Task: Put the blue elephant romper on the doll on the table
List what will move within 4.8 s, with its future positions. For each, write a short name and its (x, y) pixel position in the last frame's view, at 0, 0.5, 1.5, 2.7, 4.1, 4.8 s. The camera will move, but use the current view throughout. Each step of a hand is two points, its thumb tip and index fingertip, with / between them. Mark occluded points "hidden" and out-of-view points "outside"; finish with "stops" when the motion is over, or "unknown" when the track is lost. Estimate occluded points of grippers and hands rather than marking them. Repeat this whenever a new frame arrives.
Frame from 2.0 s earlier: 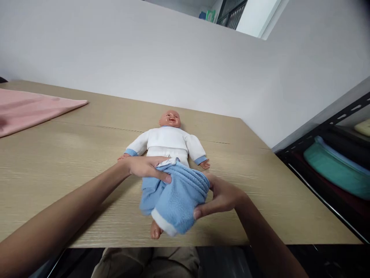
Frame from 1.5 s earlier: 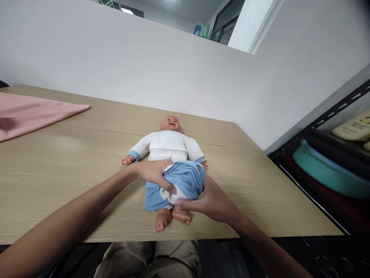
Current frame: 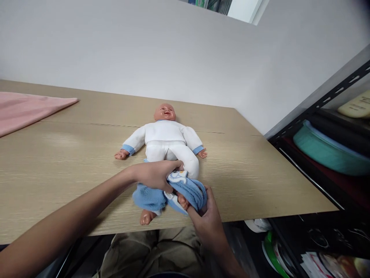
blue elephant romper: (173, 193) (173, 184) (171, 175) (165, 153) (167, 161) (164, 155)
baby doll in white top: (165, 141) (165, 141) (165, 141) (165, 141) (164, 139) (165, 123)
left hand: (170, 193)/(180, 178) (186, 181)/(175, 175) (163, 177)/(162, 161) (158, 131)/(153, 135) (148, 142)/(151, 142) (142, 140)/(144, 141)
right hand: (185, 202)/(191, 187) (199, 186)/(196, 178) (196, 159)/(195, 162) (181, 129)/(181, 135) (184, 143)/(183, 142) (178, 137)/(178, 137)

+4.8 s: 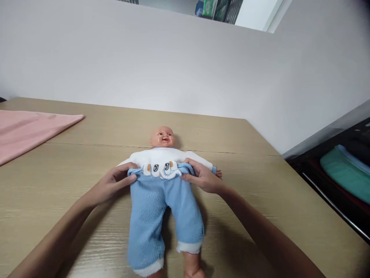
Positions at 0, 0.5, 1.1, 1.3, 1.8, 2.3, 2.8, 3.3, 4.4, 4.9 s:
blue elephant romper: (164, 196) (166, 187) (171, 185) (172, 183) (169, 181) (167, 183) (165, 182) (163, 184) (164, 180) (164, 180)
baby doll in white top: (163, 167) (163, 167) (163, 167) (163, 167) (163, 167) (166, 159) (163, 161) (166, 164) (167, 159) (167, 159)
left hand: (139, 176)/(143, 173) (145, 165)/(143, 168) (146, 158)/(148, 161) (150, 155)/(151, 155) (148, 158)/(147, 160) (143, 165)/(143, 163) (146, 168)/(146, 163) (131, 163)/(129, 161) unknown
right hand: (180, 174)/(180, 171) (187, 166)/(187, 167) (192, 163)/(192, 166) (189, 159)/(189, 161) (203, 147)/(202, 154) (144, 155)/(135, 153) (141, 146)/(128, 145) (154, 148)/(138, 145) (146, 151)/(153, 150) (148, 147)/(150, 144)

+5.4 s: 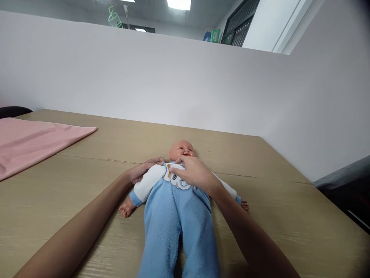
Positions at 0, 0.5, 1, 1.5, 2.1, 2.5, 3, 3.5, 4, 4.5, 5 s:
blue elephant romper: (178, 210) (178, 208) (179, 208) (178, 213) (178, 215) (179, 215) (182, 215) (181, 216) (182, 216) (185, 219) (186, 216)
right hand: (171, 169)/(174, 168) (172, 168)/(178, 168) (186, 167)/(189, 173) (228, 203)/(227, 185) (211, 187)/(220, 180) (221, 185)/(215, 185) (209, 169)/(211, 175) (202, 168)/(202, 164) (224, 191)/(213, 179) (222, 191)/(219, 178) (212, 188)/(210, 188)

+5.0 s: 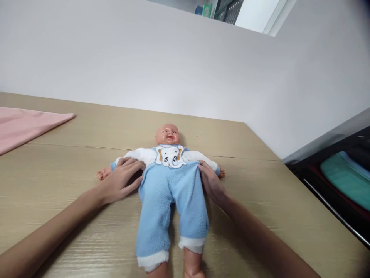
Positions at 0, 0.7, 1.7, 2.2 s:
left hand: (144, 177)/(144, 176) (143, 171)/(145, 171) (204, 157)/(200, 150) unknown
right hand: (197, 166)/(195, 167) (198, 171)/(197, 169) (194, 187)/(188, 175) (184, 194)/(189, 168)

